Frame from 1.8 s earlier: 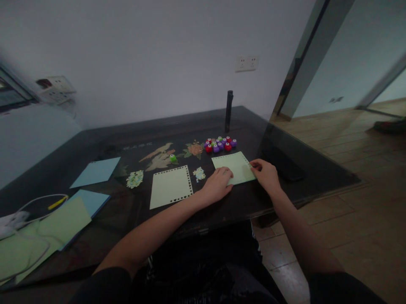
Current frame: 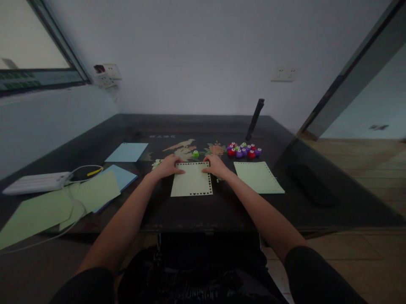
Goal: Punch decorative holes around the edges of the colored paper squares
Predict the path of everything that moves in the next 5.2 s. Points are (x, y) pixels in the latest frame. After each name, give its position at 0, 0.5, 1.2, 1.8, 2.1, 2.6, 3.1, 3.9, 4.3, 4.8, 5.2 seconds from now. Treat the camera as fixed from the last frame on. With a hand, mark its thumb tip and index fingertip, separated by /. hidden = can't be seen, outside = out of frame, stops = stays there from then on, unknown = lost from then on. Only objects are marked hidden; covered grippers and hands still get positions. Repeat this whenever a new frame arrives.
light green paper square with punched edges: (192, 179) (193, 169) (200, 155) (189, 143) (178, 138) (182, 142) (206, 143) (210, 148) (211, 147) (215, 150) (217, 153)
small green craft punch: (195, 155) (195, 155) (195, 155) (195, 155) (195, 155) (206, 159) (222, 166) (227, 164) (226, 164) (225, 166) (224, 168)
left hand: (184, 172)/(183, 165) (181, 156)/(178, 156) (193, 166)/(191, 171) (186, 158)/(186, 159) (182, 153)/(182, 153) (187, 157)/(186, 156) (211, 160)/(210, 159) (210, 167)/(210, 165) (210, 166)/(209, 158) (212, 169)/(211, 157) (212, 169)/(213, 161)
right hand: (204, 171)/(204, 163) (203, 165)/(203, 162) (211, 152)/(211, 150) (212, 149)/(211, 153) (206, 153)/(197, 149) (203, 158)/(198, 153) (218, 172)/(218, 164) (227, 167)/(225, 163) (227, 166)/(226, 163) (225, 168)/(226, 164) (223, 171)/(226, 168)

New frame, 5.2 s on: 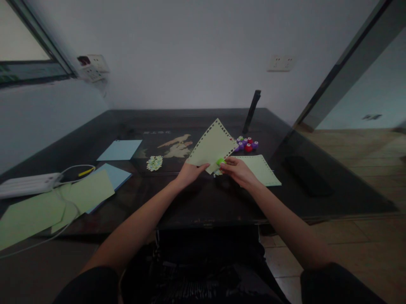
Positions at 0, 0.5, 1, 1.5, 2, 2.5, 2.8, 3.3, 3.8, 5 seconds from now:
light green paper square with punched edges: (213, 147) (212, 147) (214, 147) (213, 147) (214, 147) (214, 147) (215, 147) (215, 147) (215, 146) (205, 139)
left hand: (208, 164)/(209, 156) (208, 165)/(209, 155) (208, 165)/(209, 157) (209, 165)/(209, 156) (209, 166)/(210, 156) (209, 166)/(210, 156) (209, 166)/(211, 161) (209, 166)/(211, 159) (209, 166)/(211, 162) (207, 161)/(207, 164)

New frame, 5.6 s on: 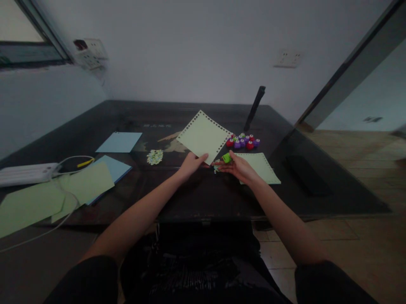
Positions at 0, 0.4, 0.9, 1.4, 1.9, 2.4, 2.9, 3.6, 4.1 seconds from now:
light green paper square with punched edges: (204, 137) (206, 141) (203, 138) (204, 134) (208, 138) (212, 139) (217, 142) (228, 147) (253, 151)
small green craft punch: (227, 158) (226, 159) (225, 159) (227, 154) (248, 137) (260, 132) (257, 139) hidden hidden
left hand: (208, 155)/(210, 154) (212, 158)/(214, 155) (208, 155)/(210, 154) (204, 152)/(203, 151) (205, 153)/(204, 152) (208, 154)/(206, 153) (209, 156)/(208, 159) (216, 157)/(215, 159) (235, 154)/(233, 151)
right hand: (229, 151)/(222, 160) (227, 152)/(219, 160) (224, 154)/(224, 156) (226, 157)/(224, 150) (246, 139)/(244, 136) (258, 131)/(258, 131) (255, 138)/(256, 138) (245, 146)/(247, 144) (269, 151)/(268, 146)

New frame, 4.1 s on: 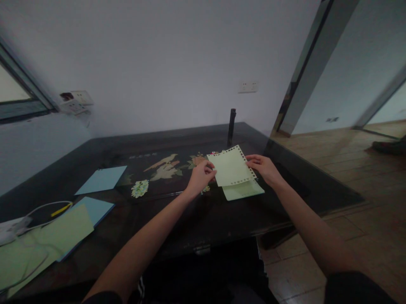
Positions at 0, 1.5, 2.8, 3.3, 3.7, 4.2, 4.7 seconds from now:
light green paper square with punched edges: (230, 166) (239, 183) stops
left hand: (216, 173)/(214, 170) (230, 195)/(229, 184) (240, 201)/(242, 195) (238, 199)/(241, 195) (239, 200)/(241, 195) (205, 202)/(205, 204) (200, 226)/(196, 229)
right hand: (245, 164)/(245, 159) (254, 179)/(252, 174) (234, 168)/(230, 168) (231, 169)/(229, 169) (231, 169)/(229, 170) (217, 180)/(218, 182) (207, 227)/(214, 228)

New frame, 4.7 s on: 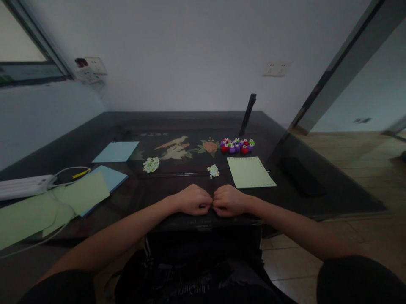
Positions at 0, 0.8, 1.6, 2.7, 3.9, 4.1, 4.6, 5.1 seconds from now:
left hand: (207, 207)/(203, 209) (208, 205)/(203, 208) (207, 200)/(203, 205) (206, 196)/(201, 201) (207, 196)/(201, 200) (207, 195)/(202, 198) (211, 180)/(209, 183) (223, 154)/(224, 151)
right hand: (214, 209)/(219, 210) (215, 206)/(220, 208) (215, 203)/(220, 205) (213, 198)/(219, 199) (214, 194)/(220, 197) (214, 193)/(220, 196) (215, 201)/(220, 201) (216, 202)/(219, 203)

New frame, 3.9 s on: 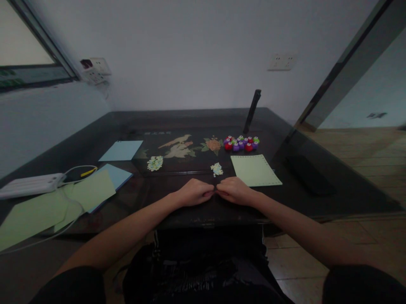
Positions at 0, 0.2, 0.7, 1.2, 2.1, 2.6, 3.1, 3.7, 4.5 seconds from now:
small pile of green paper cutouts: (217, 170) (217, 170) (217, 170) (213, 168) (176, 167) (159, 163) (163, 163) (161, 164) (161, 159)
left hand: (211, 194)/(205, 198) (210, 194)/(206, 196) (215, 179)/(212, 181) (227, 152)/(228, 149) (193, 155)/(196, 152) (178, 158)/(183, 154) (163, 155)/(160, 150) (161, 155)/(159, 152) (166, 159)/(167, 157)
right hand: (218, 192)/(224, 195) (218, 192)/(224, 195) (219, 199)/(224, 200) (219, 200)/(223, 202) (218, 199)/(223, 200) stops

